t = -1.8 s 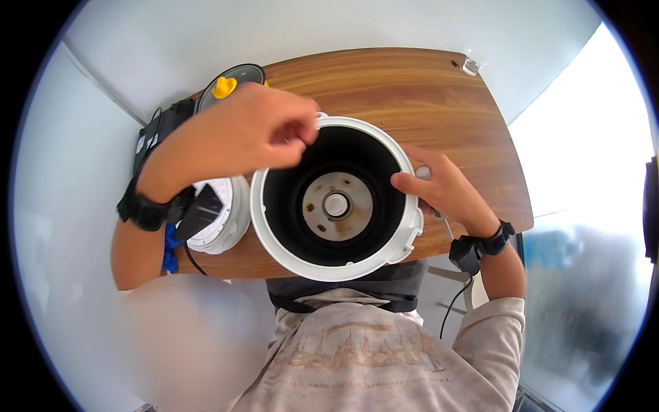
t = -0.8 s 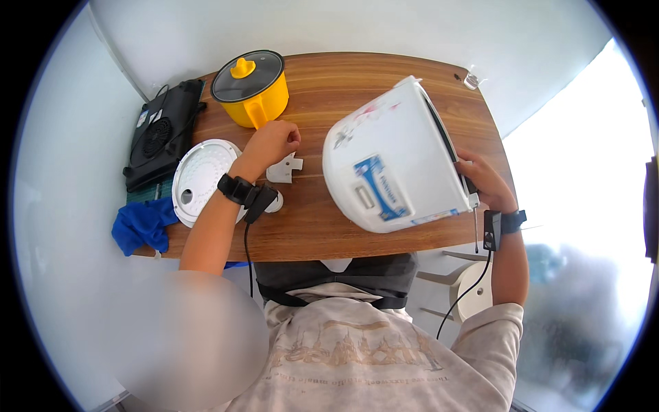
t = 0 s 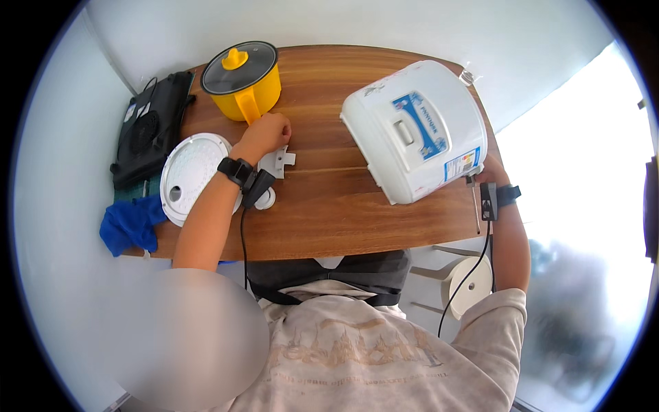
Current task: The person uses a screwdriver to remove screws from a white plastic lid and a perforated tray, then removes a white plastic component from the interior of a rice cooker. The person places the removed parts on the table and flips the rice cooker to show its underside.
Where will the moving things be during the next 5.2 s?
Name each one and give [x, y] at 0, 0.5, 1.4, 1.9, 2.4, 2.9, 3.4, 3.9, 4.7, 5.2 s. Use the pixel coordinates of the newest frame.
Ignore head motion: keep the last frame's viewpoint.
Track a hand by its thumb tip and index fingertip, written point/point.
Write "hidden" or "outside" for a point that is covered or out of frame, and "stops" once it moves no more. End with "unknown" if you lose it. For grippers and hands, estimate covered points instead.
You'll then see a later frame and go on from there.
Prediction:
white rice cooker body: [414, 132] [424, 119] [422, 119] [419, 117] [419, 116] [413, 118] [374, 109] [353, 103] [361, 107] [384, 79]
gray and black screwdriver: [474, 193] [477, 175] [474, 179] [474, 179] [486, 186] [480, 192] [453, 187] [428, 185] [427, 185] [452, 171]
left hand: [285, 136]/[285, 137] [289, 138]/[289, 137] [354, 108]/[351, 71] [373, 95]/[369, 75] [378, 95]/[373, 78] [376, 99]/[369, 83] [347, 77]/[328, 57] [321, 65]/[310, 47] [330, 62]/[319, 43] [361, 15]/[344, 11]
right hand: [459, 144]/[450, 148] [467, 124]/[457, 132] [460, 130]/[453, 134] [459, 138]/[455, 145] [484, 151]/[475, 155] [474, 146]/[466, 149] [443, 137]/[433, 146] [409, 134]/[394, 142] [408, 135]/[398, 144] [440, 119]/[432, 126]

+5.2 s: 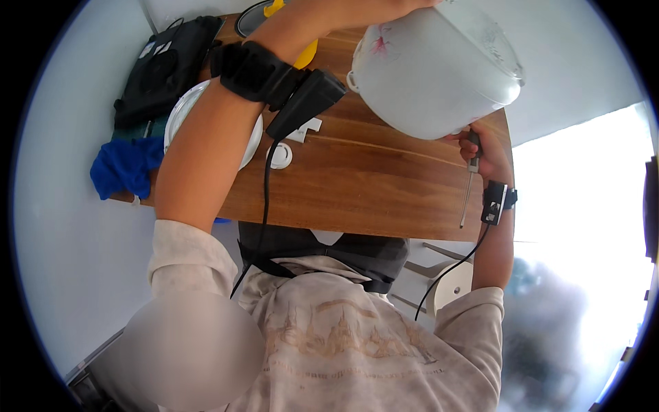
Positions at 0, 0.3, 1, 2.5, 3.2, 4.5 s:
white rice cooker body: [435, 64] [437, 63] [404, 93] [398, 110] stops
gray and black screwdriver: [472, 171] [478, 173] [447, 198] [469, 202] [557, 129] [487, 164]
left hand: outside [416, 6]/outside [364, 57]/[359, 33] [356, 87]/[354, 59] [361, 161]/[373, 125] [350, 150]/[326, 70]
right hand: [470, 118]/[461, 124] [477, 117]/[466, 123] [445, 140]/[427, 142] [452, 175]/[452, 167] [592, 132]/[592, 113] [470, 153]/[468, 123]

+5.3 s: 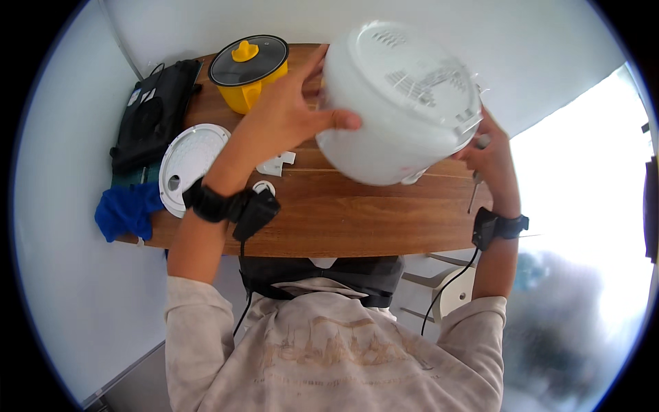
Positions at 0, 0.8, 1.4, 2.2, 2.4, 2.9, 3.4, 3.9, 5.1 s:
white rice cooker body: [397, 103] [430, 76] [394, 114] [379, 136] [377, 136] [370, 136] stops
gray and black screwdriver: [478, 173] [511, 158] [466, 193] [442, 204] [441, 206] [440, 209] [442, 206] [443, 195] [476, 94]
left hand: [363, 134]/[323, 51] [446, 59]/outside [358, 109]/[343, 61] [333, 115]/[326, 85] [327, 112]/[324, 84] [312, 107]/[314, 88] [311, 131]/[295, 94] [326, 176]/[303, 104] [326, 155]/[302, 102]
right hand: [456, 151]/[464, 104] [501, 116]/[518, 82] [446, 163]/[465, 114] [404, 189]/[446, 139] [404, 190]/[443, 142] [414, 187]/[439, 147] [405, 187]/[435, 141] [400, 180]/[435, 127] [497, 80]/[498, 56]

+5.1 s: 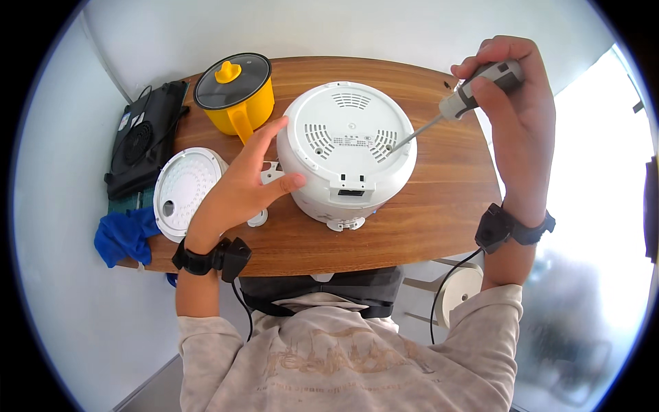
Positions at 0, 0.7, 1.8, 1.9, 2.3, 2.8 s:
white rice cooker body: [346, 153] [346, 153] [346, 153] [347, 155] [354, 156] [355, 144]
gray and black screwdriver: [458, 103] [454, 94] [441, 181] [431, 192] [432, 199] [446, 175]
left hand: [306, 178]/[282, 122] [302, 156]/[286, 116] [274, 121]/[286, 140] [277, 122]/[283, 142] [271, 122]/[288, 138] [259, 88]/[285, 99]
right hand: [481, 85]/[480, 56] [463, 68]/[487, 21] [422, 162]/[413, 157] [411, 175]/[404, 175] [419, 170]/[405, 176] [445, 139]/[425, 132]

